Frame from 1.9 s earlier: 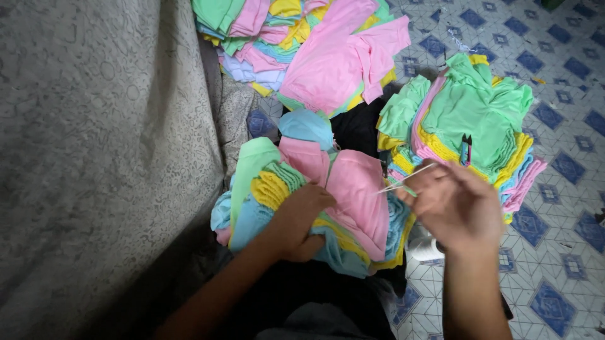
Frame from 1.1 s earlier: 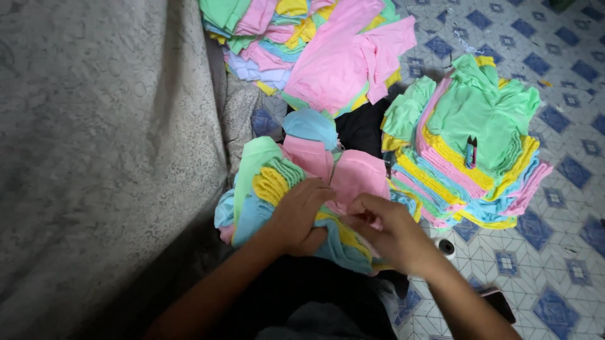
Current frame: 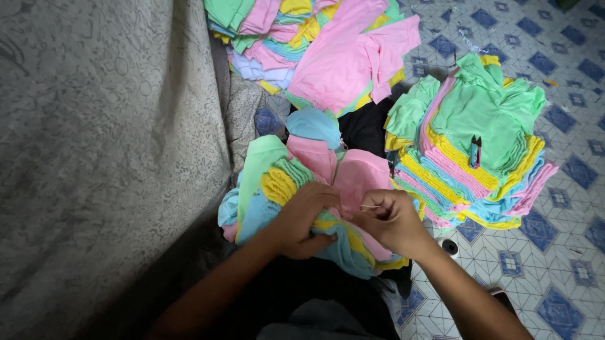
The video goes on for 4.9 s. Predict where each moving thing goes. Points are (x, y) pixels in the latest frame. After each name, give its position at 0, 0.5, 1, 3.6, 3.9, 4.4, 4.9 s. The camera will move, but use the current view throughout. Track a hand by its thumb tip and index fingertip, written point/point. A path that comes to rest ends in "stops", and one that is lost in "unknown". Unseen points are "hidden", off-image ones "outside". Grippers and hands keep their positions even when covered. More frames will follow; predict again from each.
pink and blue thread snips: (475, 152) (475, 152) (475, 152) (475, 152) (475, 152) (479, 152) (369, 223)
stack of pink, green, yellow and blue baby pants: (318, 208) (318, 208) (320, 209) (328, 206) (332, 205) (325, 205) (325, 205)
needle with white thread: (369, 207) (372, 200) (367, 182) (380, 243) (391, 219) (383, 210) (371, 198)
left hand: (342, 231)/(346, 206) (344, 215)/(346, 196) (352, 215)/(354, 191) (335, 241)/(334, 228) (333, 234)/(336, 234) (344, 211)/(344, 212) (350, 207)/(351, 206)
right hand: (352, 212)/(364, 225) (364, 205)/(367, 215) (365, 188)/(375, 198) outside (494, 138)/(508, 146) (476, 161)/(478, 156) (355, 230)/(342, 221)

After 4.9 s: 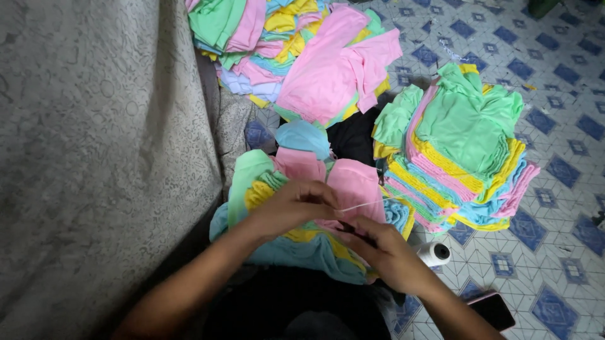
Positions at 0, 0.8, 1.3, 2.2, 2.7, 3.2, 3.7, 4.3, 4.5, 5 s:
pink and blue thread snips: (354, 230) (358, 230) (412, 238) (410, 262) (436, 252) (490, 254) (472, 266) (493, 249) (483, 250) (489, 225)
needle with white thread: (357, 206) (350, 198) (378, 216) (390, 237) (395, 253) (415, 242) (385, 216) (477, 241) (467, 236) (454, 248)
left hand: (337, 215)/(338, 214) (338, 200)/(341, 195) (376, 210)/(375, 212) (387, 238)/(376, 244) (391, 241)/(369, 252) (398, 228)/(380, 240) (292, 129)/(287, 145) (403, 288)/(396, 293) outside (332, 255)/(339, 207)
right hand: (343, 238)/(331, 229) (351, 232)/(348, 242) (378, 226)/(376, 224) (378, 249)/(384, 262) (382, 260)/(412, 269) (430, 255)/(441, 260) (446, 266)/(442, 254) (477, 239)/(480, 241) (470, 235)/(467, 248) (438, 246)/(452, 237)

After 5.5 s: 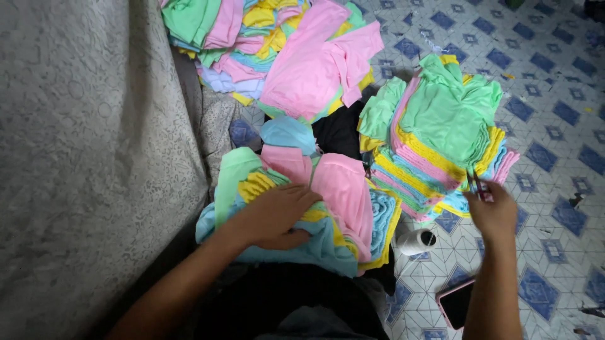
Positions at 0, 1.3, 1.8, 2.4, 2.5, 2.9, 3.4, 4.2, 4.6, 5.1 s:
pink and blue thread snips: (480, 187) (451, 148) stops
stack of pink, green, yellow and blue baby pants: (295, 210) (316, 119) (326, 134) (313, 45) (322, 45) (307, 225) (301, 226) (303, 216) stops
left hand: (306, 236)/(322, 200) (336, 128)/(321, 95) (340, 112)/(353, 40) (303, 19)/outside (302, 27)/outside (284, 298)/(288, 278) (280, 218)/(289, 194) (331, 203)/(346, 180) (342, 205)/(360, 187) (324, 228)/(341, 200)
right hand: (464, 191)/(476, 182) (350, 93)/(336, 95) (341, 123)/(327, 80) unknown

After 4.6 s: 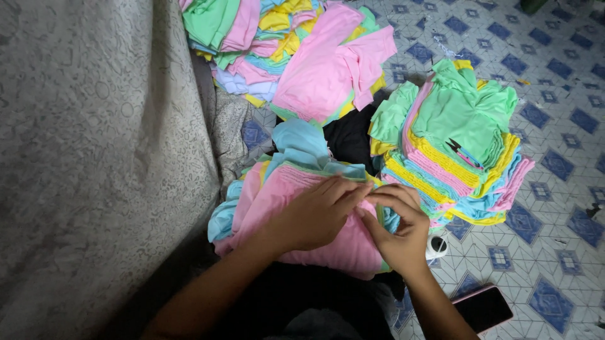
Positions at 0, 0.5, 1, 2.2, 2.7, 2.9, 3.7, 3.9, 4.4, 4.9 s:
left hand: (352, 206)/(371, 189) (333, 229)/(352, 202) (340, 225)/(358, 204) (331, 227)/(351, 202) (340, 222)/(360, 201) (338, 220)/(360, 196) (310, 232)/(338, 204) (311, 232)/(340, 205) (334, 228)/(354, 200) (335, 221)/(353, 195)
right hand: (358, 208)/(363, 197) (357, 197)/(363, 183) (354, 219)/(354, 212) (359, 192)/(362, 182) (355, 213)/(356, 203) (366, 207)/(359, 206) (354, 199)/(356, 175) (354, 195)/(358, 175) (358, 199)/(365, 188) (366, 211)/(361, 204)

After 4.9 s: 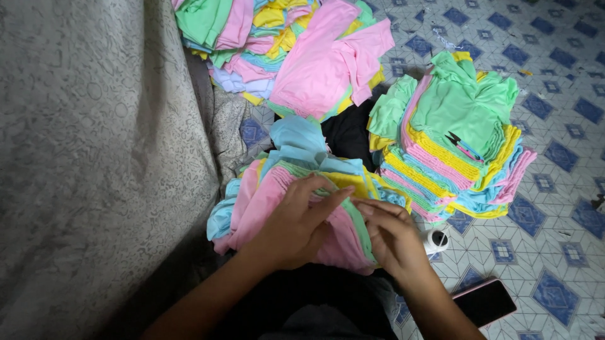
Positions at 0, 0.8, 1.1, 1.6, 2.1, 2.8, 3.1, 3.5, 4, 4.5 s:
left hand: (332, 218)/(350, 192) (308, 233)/(338, 199) (305, 238)/(333, 204) (313, 239)/(341, 197) (320, 230)/(349, 195) (294, 246)/(324, 210) (298, 244)/(328, 206) (317, 238)/(340, 194) (313, 233)/(341, 196) (311, 235)/(341, 197)
right hand: (365, 208)/(359, 200) (350, 181)/(353, 169) (354, 185)/(356, 181) (350, 212)/(346, 204) (356, 214)/(341, 210) (344, 189)/(345, 178) (352, 191)/(354, 181) (343, 211)/(347, 188) (346, 216)/(359, 176) (383, 195)/(355, 171)

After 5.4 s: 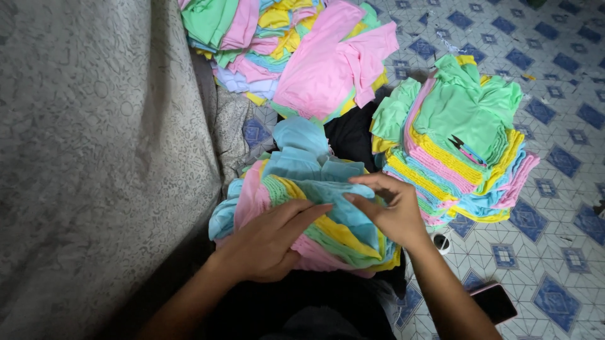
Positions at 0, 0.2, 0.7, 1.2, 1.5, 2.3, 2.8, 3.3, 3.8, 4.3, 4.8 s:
stack of pink, green, yellow and blue baby pants: (316, 213) (315, 213) (313, 213) (315, 212) (316, 214) (316, 214) (313, 215) (320, 227) (313, 219) (315, 214) (316, 213)
left hand: (296, 249)/(328, 207) (298, 247)/(329, 205) (301, 239)/(334, 200) (307, 234)/(340, 194) (303, 254)/(338, 211) (304, 246)/(338, 203) (304, 233)/(334, 194) (302, 293)/(344, 258) (277, 272)/(315, 228) (291, 234)/(324, 192) (292, 230)/(322, 186)
right hand: (347, 197)/(347, 183) (351, 190)/(352, 184) (342, 214)/(339, 204) (365, 183)/(340, 199) (333, 189)/(323, 188) (338, 211)/(343, 179) (363, 198)/(344, 171) (312, 177)/(296, 176) (345, 202)/(327, 188) (336, 189)/(334, 178) (334, 196)/(326, 194)

